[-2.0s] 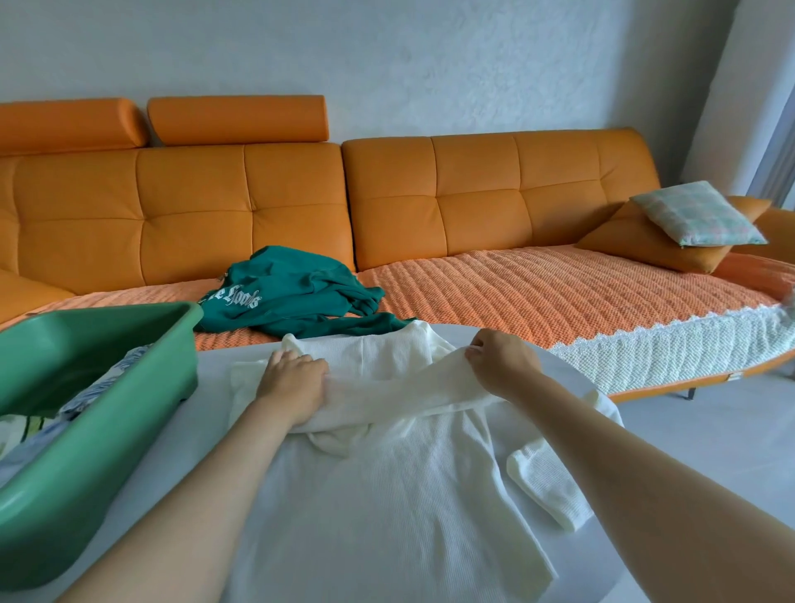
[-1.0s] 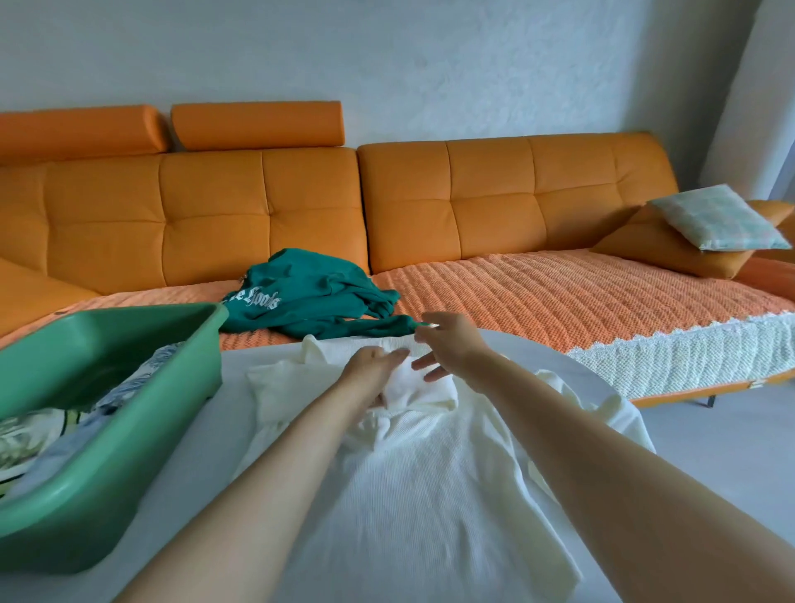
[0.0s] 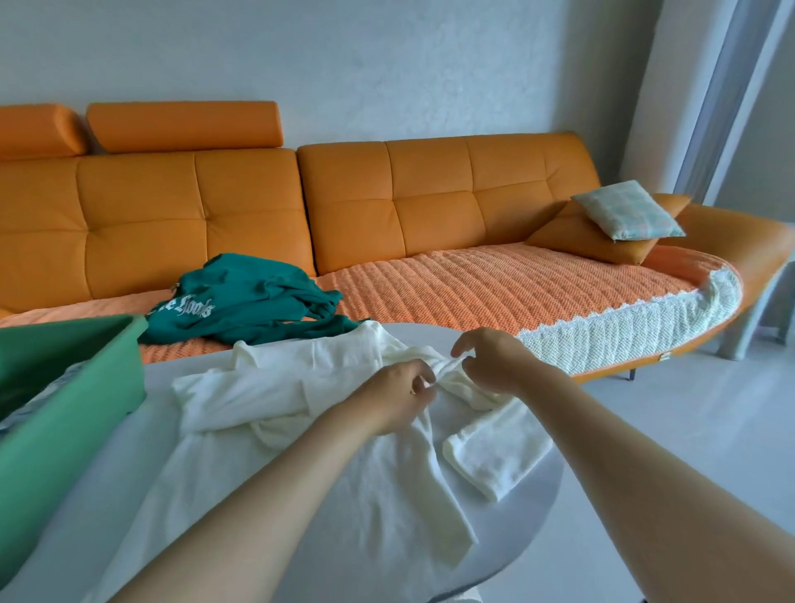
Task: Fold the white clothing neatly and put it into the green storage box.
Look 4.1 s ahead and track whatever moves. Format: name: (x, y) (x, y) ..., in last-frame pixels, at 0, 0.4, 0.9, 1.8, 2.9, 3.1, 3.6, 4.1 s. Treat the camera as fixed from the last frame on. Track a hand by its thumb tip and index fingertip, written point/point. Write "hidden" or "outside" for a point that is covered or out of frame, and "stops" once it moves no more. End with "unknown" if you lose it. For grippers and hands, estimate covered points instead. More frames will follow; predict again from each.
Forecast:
white long-sleeved shirt: (311, 441) (313, 442) (325, 450) (319, 455) (324, 439) (340, 435) (362, 435) (360, 431)
left hand: (432, 389)/(434, 383) (468, 405)/(468, 418) (313, 340)/(300, 364) (250, 350)/(260, 357) (297, 358)/(310, 348) (353, 340)/(356, 348) (396, 331)/(388, 331) (387, 314)/(392, 315)
right hand: (470, 359)/(451, 355) (513, 393)/(527, 403) (356, 327)/(353, 319) (386, 367)/(350, 336) (389, 383)/(369, 376) (389, 388)/(388, 375) (392, 387)/(397, 381) (405, 384)/(386, 369)

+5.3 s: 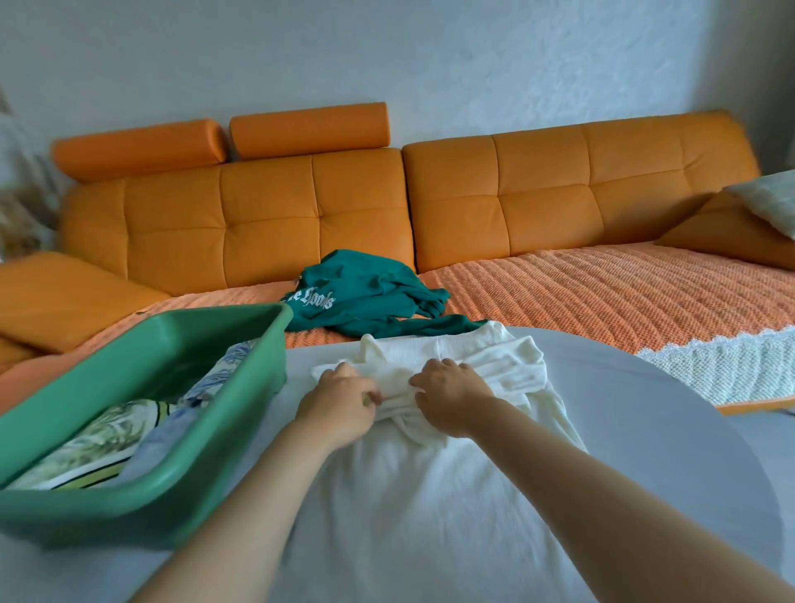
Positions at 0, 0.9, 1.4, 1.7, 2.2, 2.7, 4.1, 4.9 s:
white long-sleeved shirt: (429, 460) (421, 461) (416, 466) (411, 455) (422, 453) (421, 461) (415, 472) (460, 447)
left hand: (371, 399)/(382, 401) (301, 412)/(317, 384) (293, 367)/(318, 361) (358, 362)/(355, 342) (381, 413)/(379, 377) (379, 427)/(372, 384) (330, 381)/(314, 368) (399, 364)/(415, 327)
right hand: (421, 389)/(413, 381) (405, 409)/(389, 361) (397, 411)/(369, 387) (370, 358)/(352, 382) (431, 360)/(426, 358) (395, 411)/(394, 377) (389, 417)/(374, 390) (444, 369)/(444, 332)

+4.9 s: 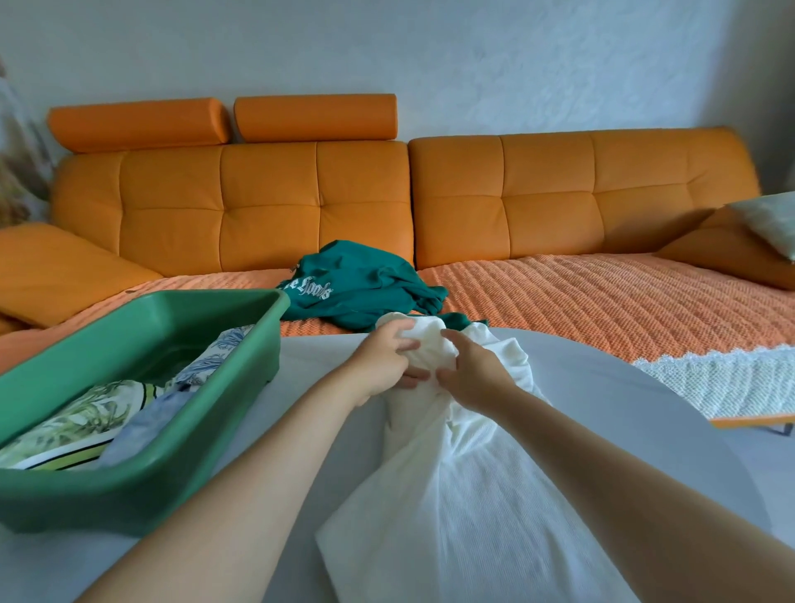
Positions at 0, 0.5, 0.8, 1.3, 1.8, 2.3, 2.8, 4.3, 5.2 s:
white long-sleeved shirt: (453, 448) (459, 442) (460, 435) (455, 430) (447, 427) (457, 423) (436, 425) (443, 445) (419, 470)
left hand: (397, 359)/(415, 323) (438, 393)/(416, 348) (438, 364)/(421, 348) (430, 370)/(388, 328) (430, 376)/(383, 327) (438, 382)/(418, 344) (419, 369)/(394, 336) (434, 501)/(457, 502) (305, 553)/(306, 568)
right hand: (442, 367)/(443, 329) (450, 374)/(423, 331) (450, 344)/(438, 331) (447, 326)/(442, 331) (400, 303)/(410, 309) (417, 325)/(408, 328) (415, 375)/(414, 357) (452, 461)/(465, 443) (455, 510)/(412, 518)

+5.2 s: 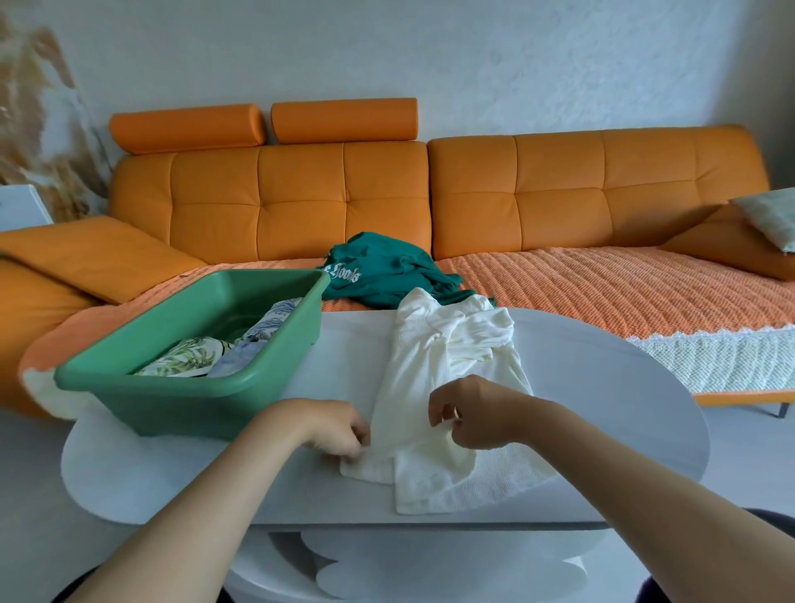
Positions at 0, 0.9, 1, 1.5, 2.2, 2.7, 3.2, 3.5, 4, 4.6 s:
white long-sleeved shirt: (437, 395) (452, 403) (454, 404) (448, 412) (454, 415) (419, 415) (419, 411) (412, 410) (416, 428) (430, 397)
left hand: (353, 451)/(354, 459) (420, 348)/(436, 341) (430, 349)/(441, 334) (440, 351)/(433, 356) (434, 356)/(449, 346) (398, 319)/(399, 309) (372, 334)/(368, 322) (404, 327)/(417, 317) (389, 339)/(388, 328) (406, 375)/(405, 337)
right hand: (463, 423)/(431, 427) (462, 367)/(459, 355) (469, 369)/(464, 345) (470, 360)/(462, 361) (475, 323)/(479, 333) (423, 368)/(392, 348) (408, 354)/(407, 322) (396, 354)/(399, 321) (380, 400)/(396, 343) (407, 358)/(422, 309)

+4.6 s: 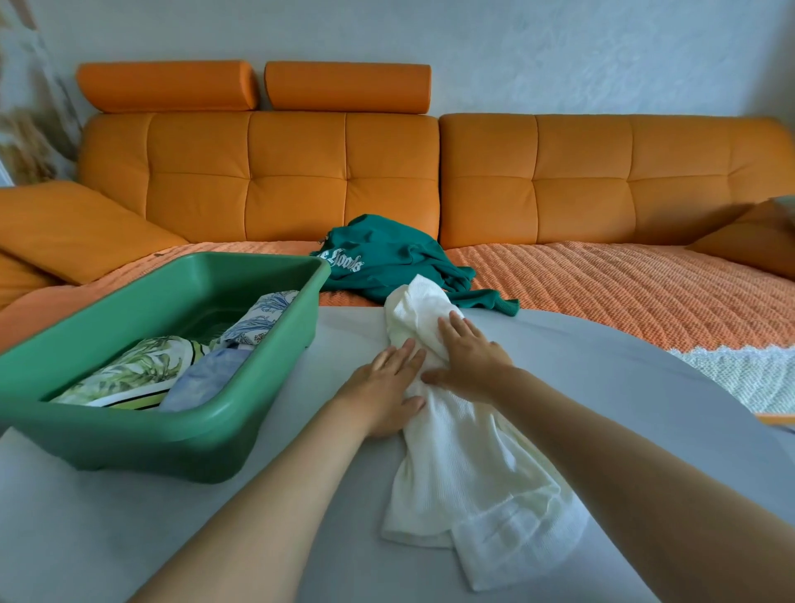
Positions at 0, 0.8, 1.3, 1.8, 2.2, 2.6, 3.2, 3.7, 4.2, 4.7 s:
white long-sleeved shirt: (450, 423) (471, 417) (451, 437) (437, 434) (425, 454) (430, 442) (431, 430) (439, 402) (441, 384) (440, 386)
left hand: (422, 395)/(420, 346) (509, 463)/(502, 435) (445, 380)/(461, 365) (417, 404)/(434, 388) (432, 361)/(450, 344) (428, 425)/(421, 369) (396, 469)/(420, 439) (436, 459)/(433, 400) (404, 344)/(393, 334) (431, 379)/(428, 337)
right hand: (422, 373)/(441, 312) (513, 392)/(518, 382) (481, 413)/(456, 429) (455, 415)/(440, 341) (420, 425)/(422, 355) (445, 441)/(441, 357) (489, 526)/(423, 463) (468, 371)/(490, 412) (474, 359)/(473, 360) (458, 372)/(456, 337)

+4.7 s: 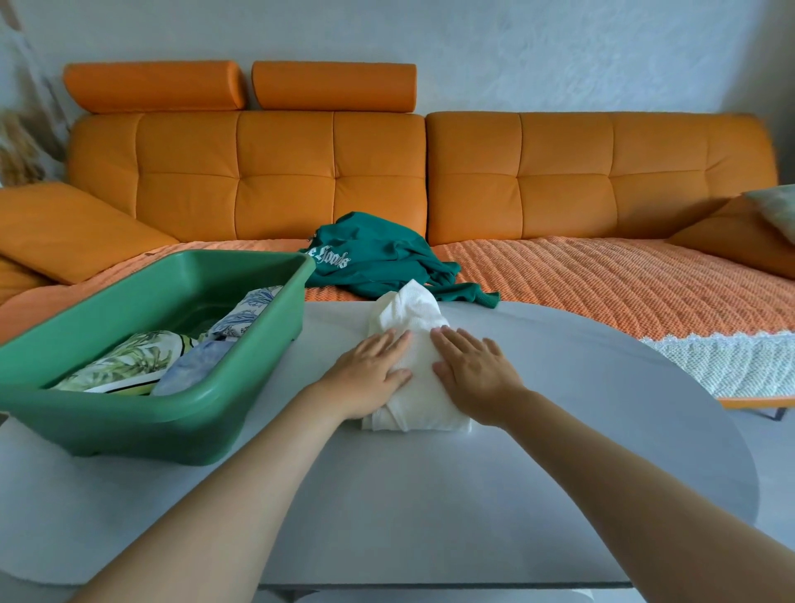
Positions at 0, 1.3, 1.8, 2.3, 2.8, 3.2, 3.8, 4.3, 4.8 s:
white long-sleeved shirt: (419, 373) (413, 360) (425, 357) (405, 377) (405, 385) (401, 387) (393, 386) (402, 392) (385, 380)
left hand: (410, 367)/(407, 328) (395, 401)/(403, 348) (400, 372)/(411, 361) (384, 340)/(381, 327) (404, 334)/(399, 324) (374, 342)/(372, 340) (358, 368)/(353, 379) (375, 403)/(363, 392) (348, 403)/(343, 392)
right hand: (435, 360)/(434, 327) (439, 408)/(418, 348) (450, 355)/(460, 361) (431, 334)/(440, 367) (415, 333)/(403, 305) (418, 345)/(414, 345) (420, 345)/(403, 346) (415, 348)/(399, 347) (391, 369)/(391, 343)

